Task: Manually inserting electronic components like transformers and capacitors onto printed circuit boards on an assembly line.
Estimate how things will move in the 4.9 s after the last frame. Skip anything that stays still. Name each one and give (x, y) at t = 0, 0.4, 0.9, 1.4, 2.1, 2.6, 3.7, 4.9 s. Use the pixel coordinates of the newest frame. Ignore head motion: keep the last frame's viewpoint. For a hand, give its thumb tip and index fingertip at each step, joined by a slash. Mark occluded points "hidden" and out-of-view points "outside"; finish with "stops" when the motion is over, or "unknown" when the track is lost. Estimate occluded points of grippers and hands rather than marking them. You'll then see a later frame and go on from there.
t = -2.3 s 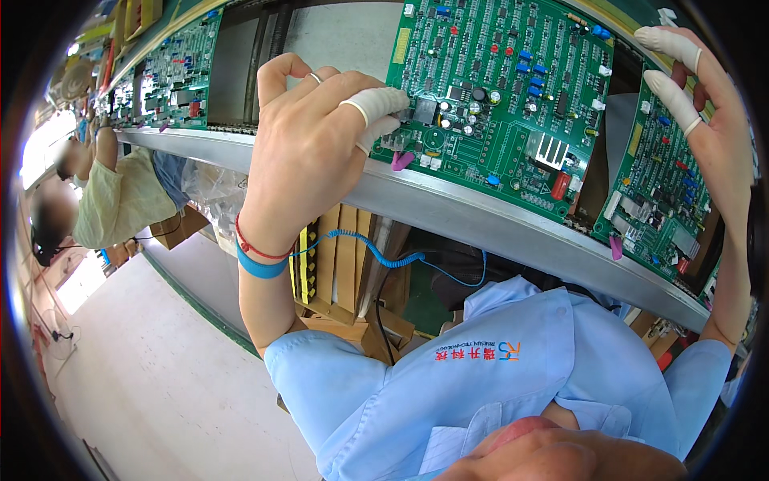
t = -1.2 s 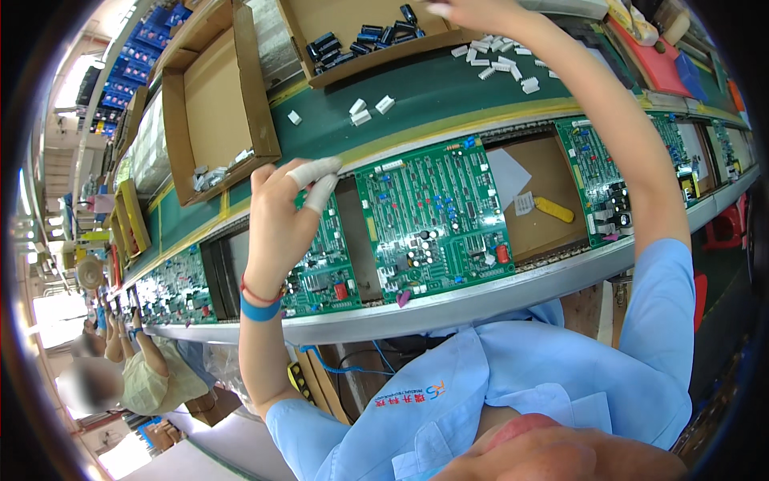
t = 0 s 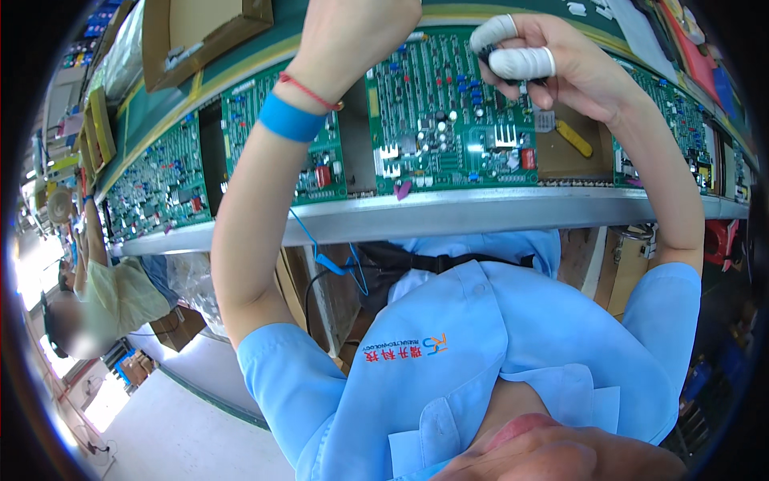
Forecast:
black cylindrical capacitor: (490, 57) (467, 142) (450, 169) (428, 168) (417, 162) (415, 167) hidden (422, 162)
black cylindrical capacitor: hidden hidden hidden hidden hidden hidden (579, 147) (545, 125)
white plastic connector: hidden hidden (348, 150) (348, 161) (342, 165) (340, 169) hidden (444, 180)
left hand: outside (389, 85)/(381, 75) (356, 160)/(356, 128) (352, 170)/(354, 139) (351, 174)/(350, 149) (357, 177)/(351, 154) (420, 167)/(428, 154) outside
right hand: (498, 59)/(476, 53) (477, 146)/(462, 128) (466, 162)/(458, 148) (451, 175)/(443, 150) (441, 164)/(448, 144) (435, 172)/(443, 149) (571, 159)/(560, 121) (562, 122)/(539, 107)

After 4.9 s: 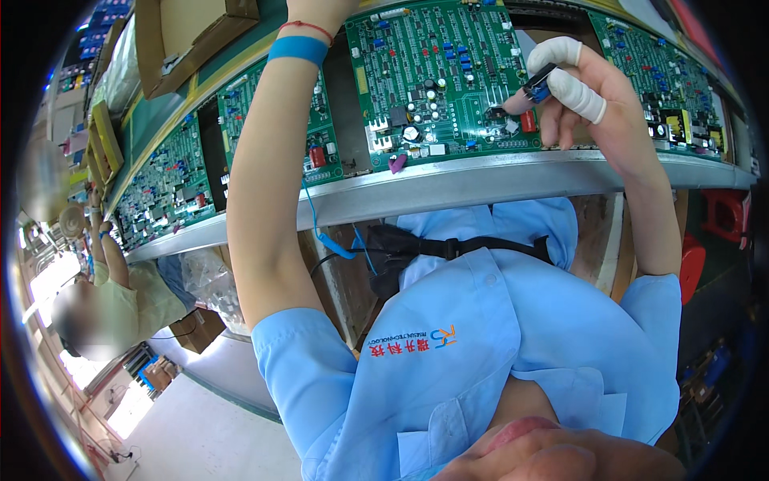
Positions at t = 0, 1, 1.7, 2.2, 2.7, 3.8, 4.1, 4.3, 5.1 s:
black cylindrical capacitor: (540, 83) (237, 182) hidden hidden (260, 186) hidden hidden (236, 180) (245, 186)
white plastic connector: hidden (186, 222) (235, 213) hidden hidden hidden hidden (260, 194) (260, 194)
left hand: outside (193, 222)/(178, 208) (236, 210)/(226, 197) (265, 179)/(255, 175) (262, 192)/(253, 186) (259, 193)/(247, 189) (249, 204)/(232, 197) (223, 214)/(206, 204) (228, 220)/(209, 219)
right hand: (555, 75)/(531, 66) (253, 185)/(240, 176) (257, 195)/(230, 175) (358, 139)/(334, 114) (313, 169)/(285, 152) (268, 145)/(254, 133) (252, 161)/(242, 153) (251, 174)/(248, 157) (264, 160)/(239, 163)

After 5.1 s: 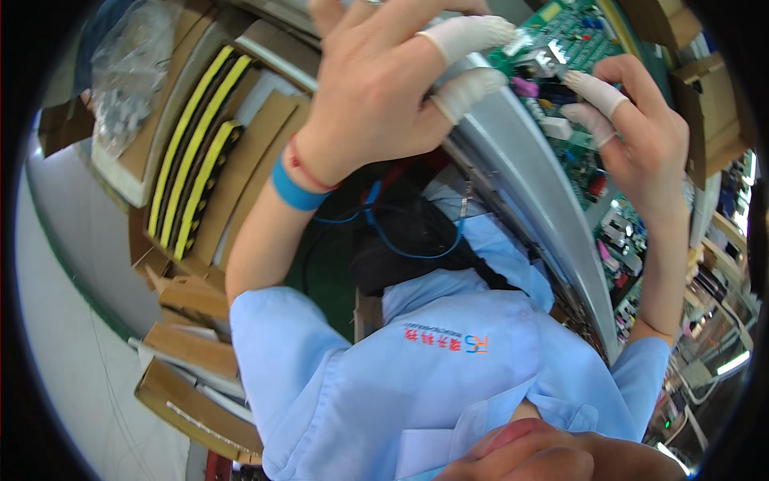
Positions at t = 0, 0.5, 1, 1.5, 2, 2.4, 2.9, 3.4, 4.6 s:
black cylindrical capacitor: (555, 90) (572, 101) (572, 101) (572, 101) (572, 101) (572, 101) (572, 101) (572, 101) hidden
yellow and black transformer: hidden hidden hidden hidden (476, 169) (598, 243) (593, 249) (589, 249) (633, 250)
metal heatsink with transistor: hidden hidden hidden hidden (593, 376) (625, 277) hidden hidden (627, 259)
left hand: (515, 76)/(528, 39) (238, 129)/(217, 112) (230, 102)/(211, 83) (178, 89)/(169, 79) (491, 206)/(515, 45) (593, 280)/(608, 195) (577, 310)/(601, 185) (573, 300)/(601, 193) (612, 248)/(660, 246)
right hand: (580, 109)/(579, 75) (669, 220)/(676, 197) (567, 379)/(572, 377) (530, 337)/(536, 339) (593, 378)/(603, 368) (623, 296)/(643, 286) (616, 268)/(627, 257) (614, 270)/(627, 256) (558, 366)/(560, 371)

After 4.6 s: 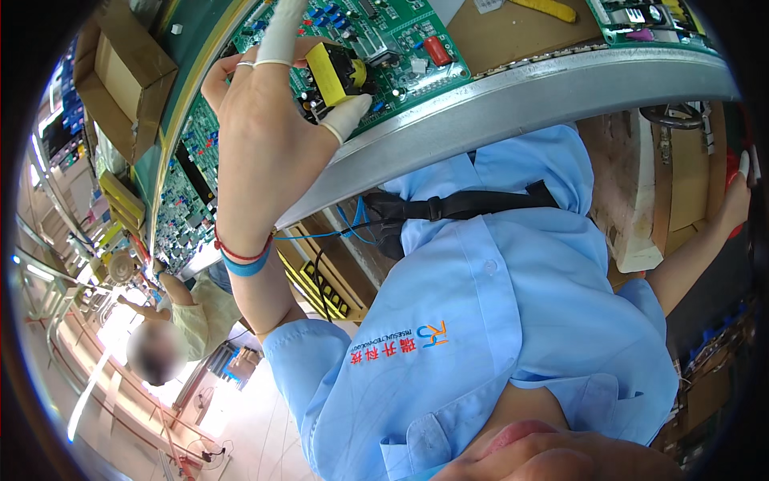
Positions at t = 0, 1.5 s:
yellow and black transformer: (336, 75) (429, 35)
green circuit board: (367, 54) (436, 14)
left hand: (350, 104)/(320, 2) (460, 61)/outside
right hand: (733, 160)/(741, 164) (720, 162)/(723, 157)

